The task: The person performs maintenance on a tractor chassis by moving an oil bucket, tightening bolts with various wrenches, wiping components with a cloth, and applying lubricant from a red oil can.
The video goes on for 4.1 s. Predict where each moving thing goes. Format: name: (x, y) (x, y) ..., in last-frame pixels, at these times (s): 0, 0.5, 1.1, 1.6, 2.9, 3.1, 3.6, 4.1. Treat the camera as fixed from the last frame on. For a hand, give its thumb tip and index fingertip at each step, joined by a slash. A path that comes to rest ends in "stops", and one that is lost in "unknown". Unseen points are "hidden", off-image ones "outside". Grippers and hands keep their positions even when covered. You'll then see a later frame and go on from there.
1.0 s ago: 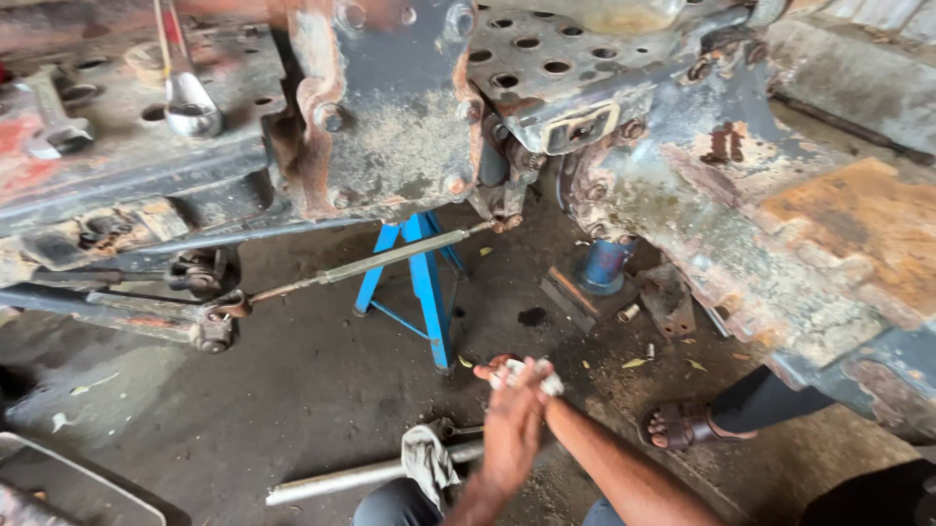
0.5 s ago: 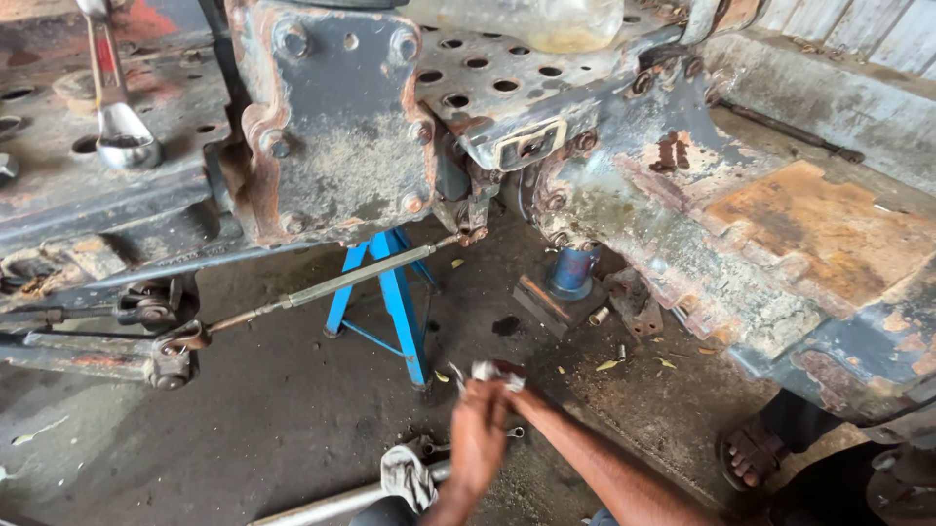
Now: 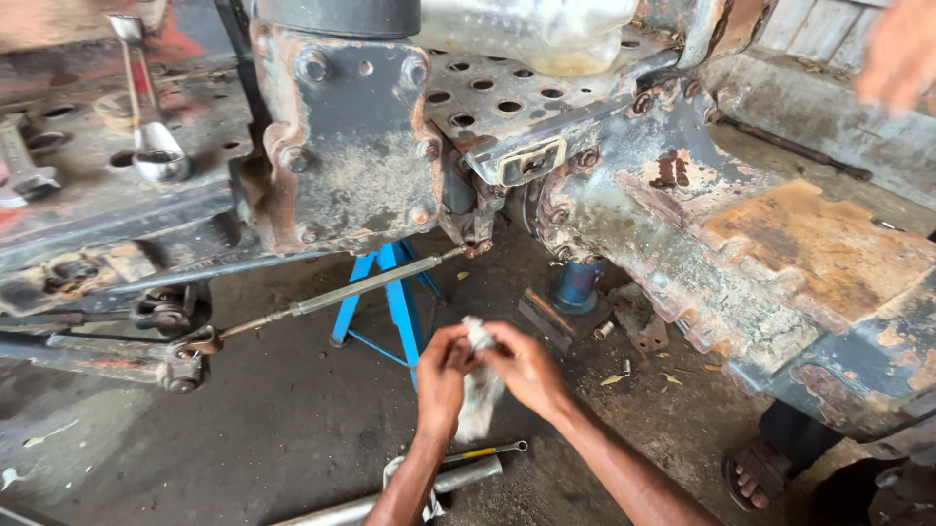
off-white wiping cloth: (478, 386) (522, 281) (491, 359) (442, 392) (444, 279) (445, 287) (440, 282) (442, 275)
left hand: (465, 339)/(471, 327) (398, 298)/(410, 275) (394, 345)/(404, 320) (425, 367)/(417, 359) (431, 253)/(431, 245) (431, 258)/(429, 246) (431, 256)/(429, 242) (432, 250)/(427, 245)
right hand: (483, 352)/(476, 335) (544, 236)/(536, 228) (477, 308)/(470, 307) (468, 320)/(464, 317) (482, 250)/(493, 236) (483, 251)/(495, 242) (487, 248)/(497, 241) (492, 263)/(500, 249)

